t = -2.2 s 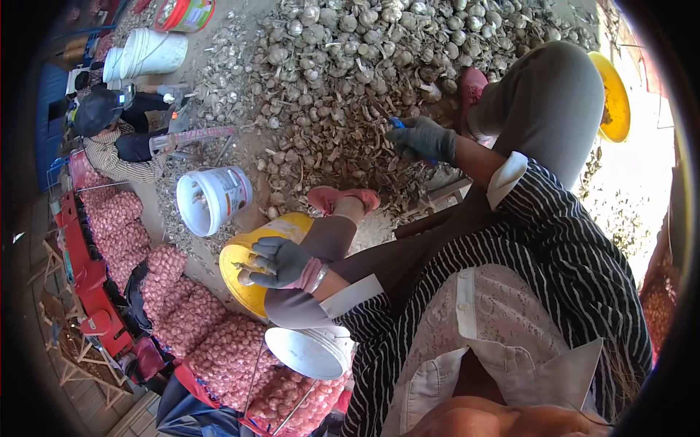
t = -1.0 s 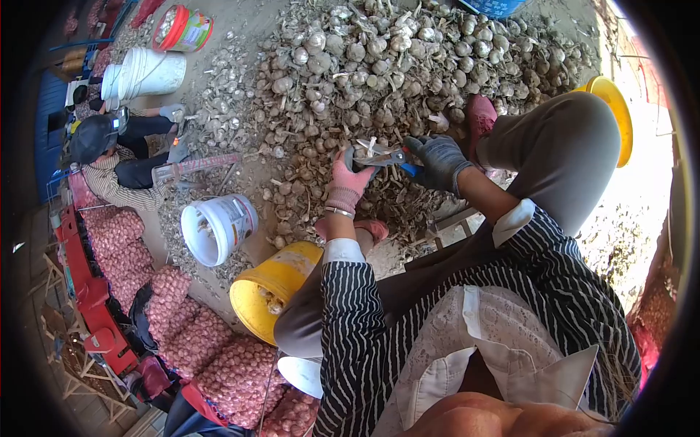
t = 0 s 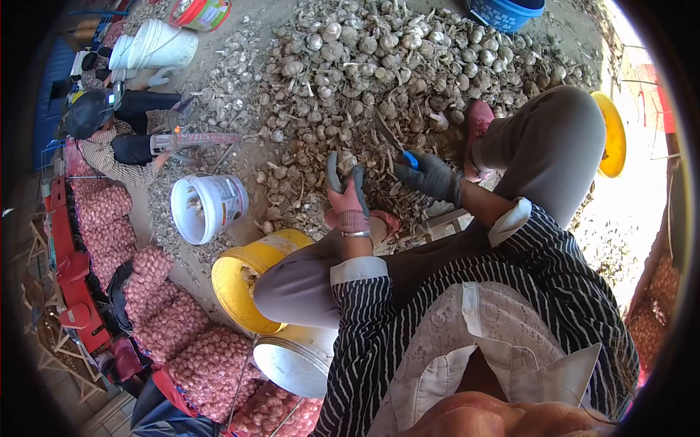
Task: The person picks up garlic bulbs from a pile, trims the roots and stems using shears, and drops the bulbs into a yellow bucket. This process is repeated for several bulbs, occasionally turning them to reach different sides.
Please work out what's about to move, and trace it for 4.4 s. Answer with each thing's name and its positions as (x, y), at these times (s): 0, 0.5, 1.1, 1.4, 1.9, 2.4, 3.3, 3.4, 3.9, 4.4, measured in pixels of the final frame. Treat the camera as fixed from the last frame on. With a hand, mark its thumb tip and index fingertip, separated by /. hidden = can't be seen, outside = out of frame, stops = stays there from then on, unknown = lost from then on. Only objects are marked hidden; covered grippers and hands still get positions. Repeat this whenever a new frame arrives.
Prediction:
blue and red handled shears: (402, 152) (376, 155) (404, 126) (387, 132) (373, 159) (390, 183) (396, 177) (391, 178) (390, 180) (393, 156)
garlic bulb: (347, 163) (226, 286) hidden hidden hidden hidden hidden hidden hidden hidden
garlic bulb: hidden hidden (290, 71) (296, 77) (335, 157) (355, 181) (333, 177) (333, 179) (345, 174) (355, 174)
left hand: (353, 167)/(333, 153) (249, 278)/(238, 259) (291, 60)/(283, 68) (303, 74)/(295, 76) (356, 164)/(322, 143) (372, 188)/(347, 170) (325, 178)/(330, 167) (325, 179)/(334, 166) (348, 178)/(350, 167) (364, 182)/(351, 158)
right hand: (397, 175)/(399, 168) (370, 175)/(373, 170) (389, 135)/(389, 145) (379, 146)/(385, 145) (392, 173)/(390, 138) (406, 199)/(407, 180) (405, 196)/(410, 173) (399, 194)/(403, 168) (397, 198)/(404, 186) (387, 182)/(393, 185)

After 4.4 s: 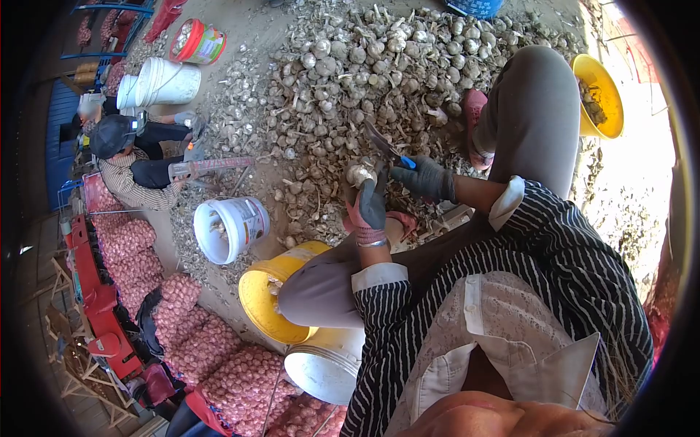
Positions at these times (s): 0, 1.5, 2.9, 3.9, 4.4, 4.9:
blue and red handled shears: (394, 154) (396, 137) (398, 175) (396, 171) (400, 178) (411, 184)
garlic bulb: hidden (321, 46) (366, 179) (367, 186) (368, 190) (375, 194)
left hand: (369, 181)/(355, 161) (330, 58)/(310, 40) (383, 180)/(357, 168) (374, 190)/(372, 182) (383, 192)/(362, 180) (384, 195)/(369, 186)
right hand: (392, 179)/(399, 181) (380, 148)/(385, 157) (414, 175)/(412, 156) (412, 185)/(414, 165) (419, 181)/(409, 155) (431, 189)/(430, 178)

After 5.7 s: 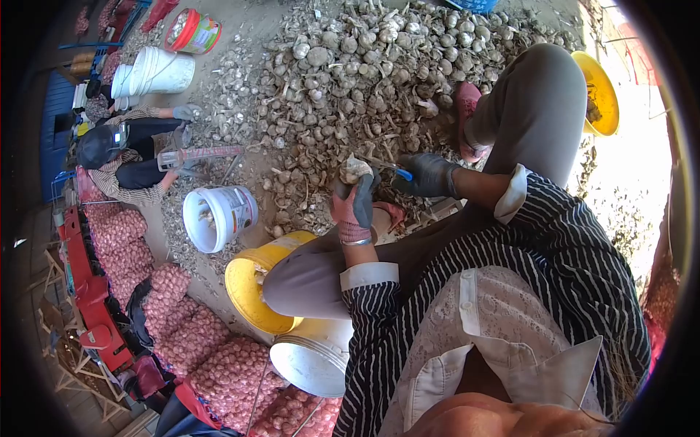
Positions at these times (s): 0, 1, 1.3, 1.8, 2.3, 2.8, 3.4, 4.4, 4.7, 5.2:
blue and red handled shears: (394, 168) (394, 136) (389, 134) (378, 143) (382, 160) (376, 167) (378, 163) (398, 154) (389, 146) (400, 118)
garlic bulb: hidden hidden (309, 53) (318, 128) (355, 167) (353, 173) (344, 164) (359, 164) (271, 204) hidden
left hand: (363, 175)/(356, 164) (324, 68)/(309, 50) (318, 63)/(311, 49) (309, 141)/(320, 123) (353, 169)/(349, 153) (337, 167)/(350, 159) (362, 165)/(332, 154) (365, 168)/(358, 159) (273, 217)/(276, 195) (311, 136)/(310, 131)
right hand: (400, 185)/(404, 172) (380, 145)/(382, 158) (377, 144)/(380, 156) (376, 161)/(382, 153) (391, 178)/(394, 163) (391, 172)/(390, 155) (394, 172)/(397, 148) (403, 169)/(408, 163) (396, 166)/(401, 154) (387, 118)/(384, 134)

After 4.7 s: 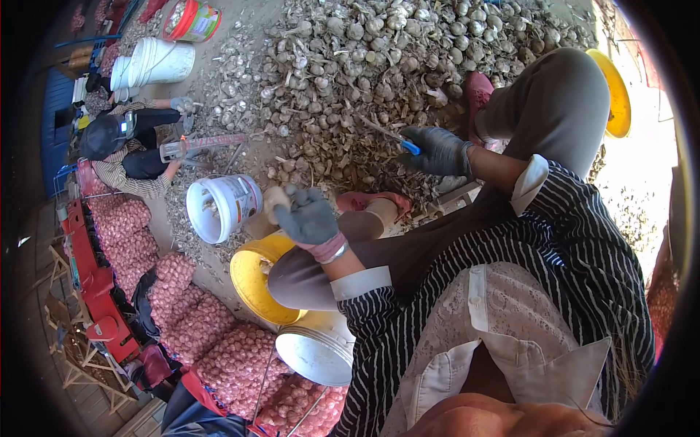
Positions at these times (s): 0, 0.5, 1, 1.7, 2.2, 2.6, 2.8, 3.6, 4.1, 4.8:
blue and red handled shears: (398, 139) (409, 110) (407, 105) (382, 142) (390, 155) (399, 131) (398, 127) (390, 128) (374, 137) (388, 160)
garlic bulb: hidden hidden (352, 73) (354, 147) (357, 149) (260, 240) (245, 287) hidden hidden hidden
garlic bulb: hidden hidden hidden hidden hidden hidden hidden (335, 123) (343, 142) (357, 161)
left hand: (278, 214)/(280, 192) (316, 127)/(315, 121) (360, 77)/(336, 78) (346, 148)/(351, 132) (353, 156)/(355, 146) (260, 246)/(261, 232) (274, 199)/(285, 200) (334, 121)/(331, 121) (351, 141)/(337, 128) (371, 163)/(352, 150)
right hand: (405, 160)/(410, 148) (397, 109)/(393, 126) (393, 116)/(397, 127) (395, 154)/(400, 129) (397, 178)/(404, 156) (391, 150)/(399, 158) (386, 140)/(393, 152) (383, 143)/(392, 143) (391, 149)/(387, 121) (409, 168)/(400, 135)

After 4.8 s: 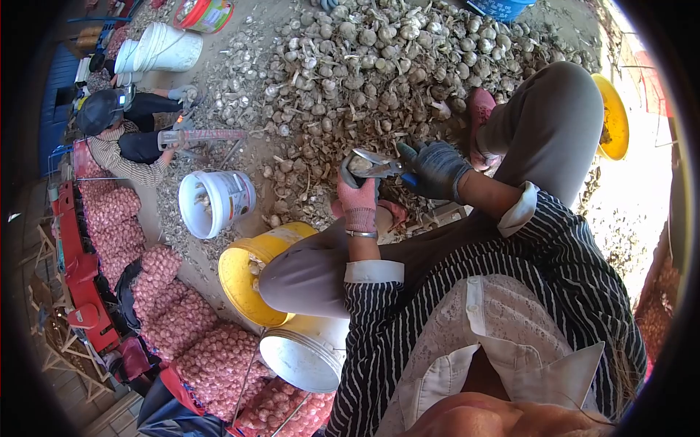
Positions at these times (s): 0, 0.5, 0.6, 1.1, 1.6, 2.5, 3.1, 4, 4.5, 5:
blue and red handled shears: (392, 167) (405, 172) (413, 161) (403, 170) (408, 155) (402, 173) (429, 156) (432, 124) (407, 163) (400, 163)
garlic bulb: (359, 166) (374, 173) (391, 172) (344, 165) (359, 168) (369, 168) (321, 177) hidden hidden hidden
garlic bulb: hidden hidden hidden hidden hidden hidden hidden (396, 124) (376, 159) (367, 164)
left hand: (373, 169)/(354, 155) (385, 179)/(376, 167) (393, 182)/(387, 166) (333, 167)/(346, 155) (349, 168)/(368, 156) (384, 172)/(364, 155) (344, 172)/(339, 161) (370, 154)/(390, 153) (380, 163)/(377, 156) (375, 173)/(361, 160)
right hand: (411, 176)/(405, 143) (424, 174)/(423, 163) (423, 166)/(423, 157) (407, 191)/(412, 171) (402, 174)/(407, 171) (418, 188)/(417, 167) (440, 162)/(450, 160) (444, 142)/(449, 135) (412, 184)/(416, 170) (419, 168)/(410, 138)

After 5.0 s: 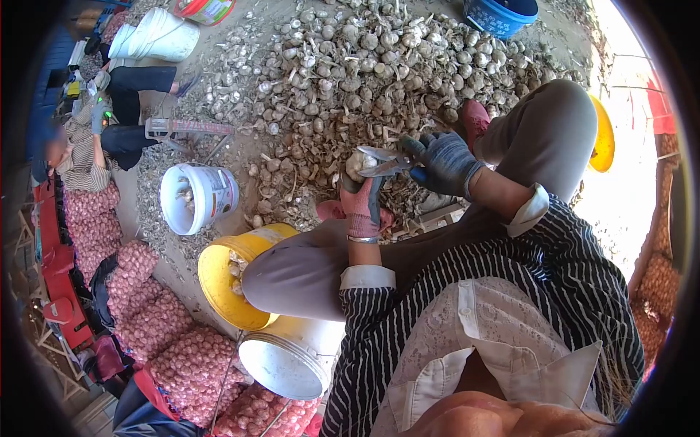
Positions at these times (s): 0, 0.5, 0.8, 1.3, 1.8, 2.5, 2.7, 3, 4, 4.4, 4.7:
blue and red handled shears: (398, 163) (400, 169) (412, 177) (412, 173) (399, 182) (402, 179) (406, 181) (414, 191) (415, 189) (415, 189) (411, 183)
garlic bulb: (360, 165) (370, 173) (385, 181) (376, 178) (362, 179) (367, 182) (374, 182) (388, 192) (388, 192) (391, 193) (382, 189)
left hand: (368, 174)/(354, 160) (387, 178)/(363, 161) (397, 190)/(386, 172) (387, 192)/(383, 178) (373, 183)/(351, 163) (381, 187)/(367, 168) (389, 192)/(372, 171) (403, 201)/(390, 181) (401, 202)/(391, 181) (401, 203)/(394, 186) (394, 201)/(388, 185)
right hand: (417, 169)/(409, 139) (420, 171)/(412, 142) (435, 178)/(428, 166) (436, 179)/(432, 167) (413, 198)/(415, 187) (426, 189)/(411, 154) (426, 189)/(417, 160) (432, 192)/(422, 170) (429, 191)/(420, 165) (437, 188)/(424, 169) (435, 185)/(425, 170)

